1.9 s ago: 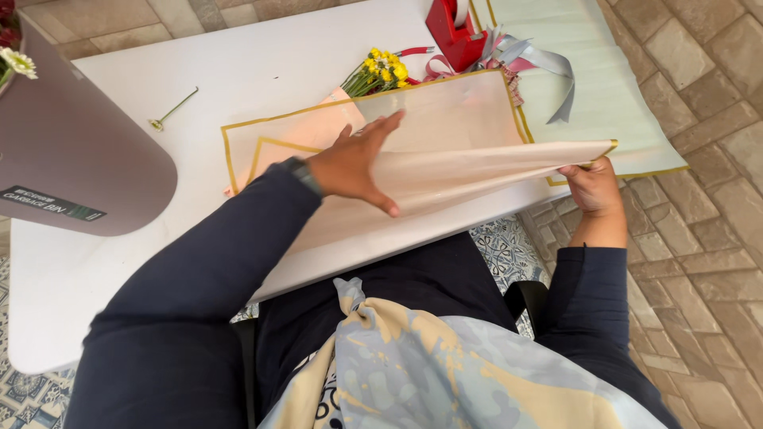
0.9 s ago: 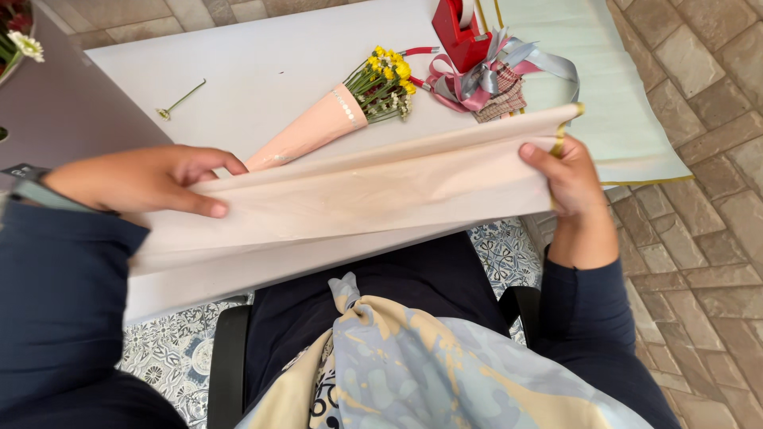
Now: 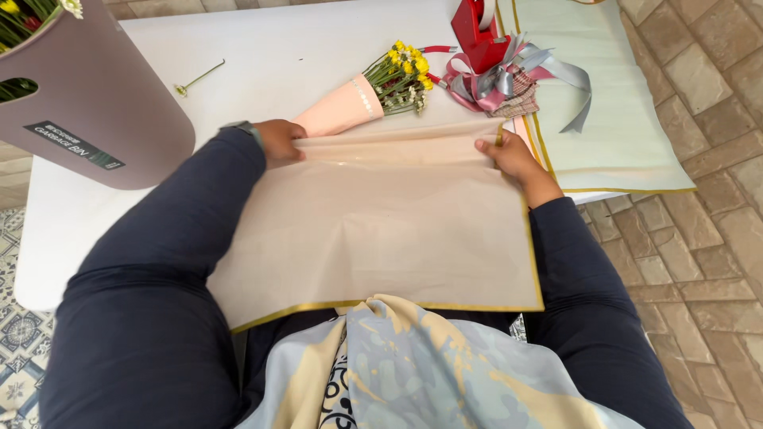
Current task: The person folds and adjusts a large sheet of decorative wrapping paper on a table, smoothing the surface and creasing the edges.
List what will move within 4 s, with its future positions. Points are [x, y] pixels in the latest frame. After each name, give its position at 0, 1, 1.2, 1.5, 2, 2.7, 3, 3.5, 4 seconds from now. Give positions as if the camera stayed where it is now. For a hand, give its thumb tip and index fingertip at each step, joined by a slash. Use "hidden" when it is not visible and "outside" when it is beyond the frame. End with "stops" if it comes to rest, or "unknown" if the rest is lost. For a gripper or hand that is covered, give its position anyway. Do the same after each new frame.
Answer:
pink and silver ribbon bunch: [501, 79] [501, 79] [501, 79] [501, 79] [501, 79] [516, 71] stops
left hand: [300, 160]/[302, 148] [336, 148]/[346, 136] [334, 142]/[345, 136] [336, 141]/[345, 134] [364, 158]/[362, 137] unknown
right hand: [470, 143]/[474, 135] [384, 194]/[382, 161] [379, 201]/[377, 169] [381, 163]/[379, 141] [439, 129]/[433, 110] [492, 105]/[496, 100] [430, 153]/[427, 137] [431, 158]/[426, 140] [509, 60]/[507, 53]

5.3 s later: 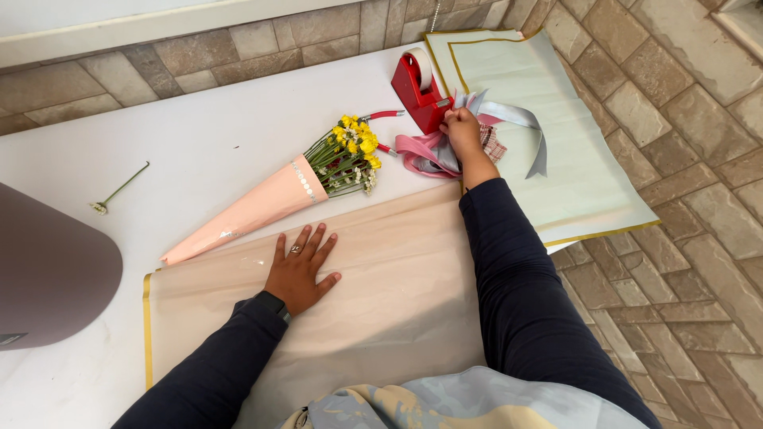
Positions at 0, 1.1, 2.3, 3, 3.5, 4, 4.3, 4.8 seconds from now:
pale pink gold-edged wrapping paper: hidden [327, 307] [328, 301] [329, 297] [320, 293] [331, 305] [328, 311] [319, 312]
piece of clear tape: hidden [314, 241] [330, 232] [327, 247] stops
right hand: [450, 110]/[447, 111] [337, 220]/[339, 218] [349, 208]/[368, 196] [379, 196]/[403, 179] [382, 238]/[381, 214] [436, 233]/[434, 210] [427, 232]/[424, 209] [413, 227]/[410, 204]

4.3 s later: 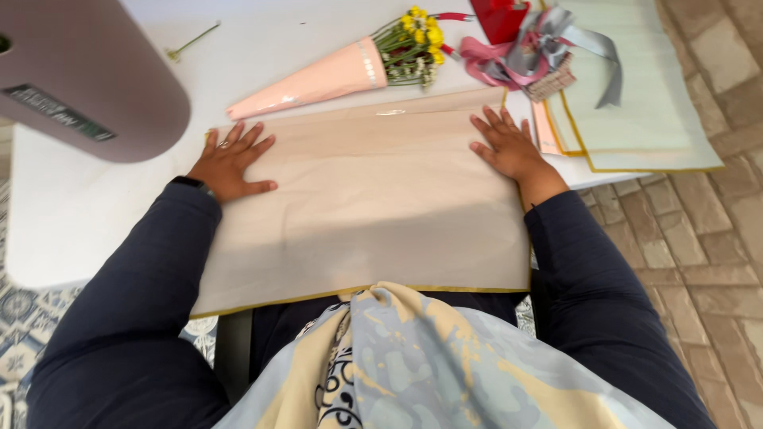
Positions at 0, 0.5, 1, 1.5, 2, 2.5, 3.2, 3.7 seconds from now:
left hand: [273, 183]/[270, 140] [298, 190]/[302, 148] [335, 209]/[335, 164] [301, 198]/[301, 161] [209, 184]/[205, 164] [326, 147]/[327, 117] [303, 159]/[289, 130] [287, 144]/[276, 125]
right hand: [474, 143]/[474, 121] [461, 135]/[461, 112] [466, 161]/[467, 133] [465, 178]/[466, 151] [471, 180]/[469, 151] [473, 180]/[472, 151] [475, 187]/[475, 156] [491, 148]/[513, 114]

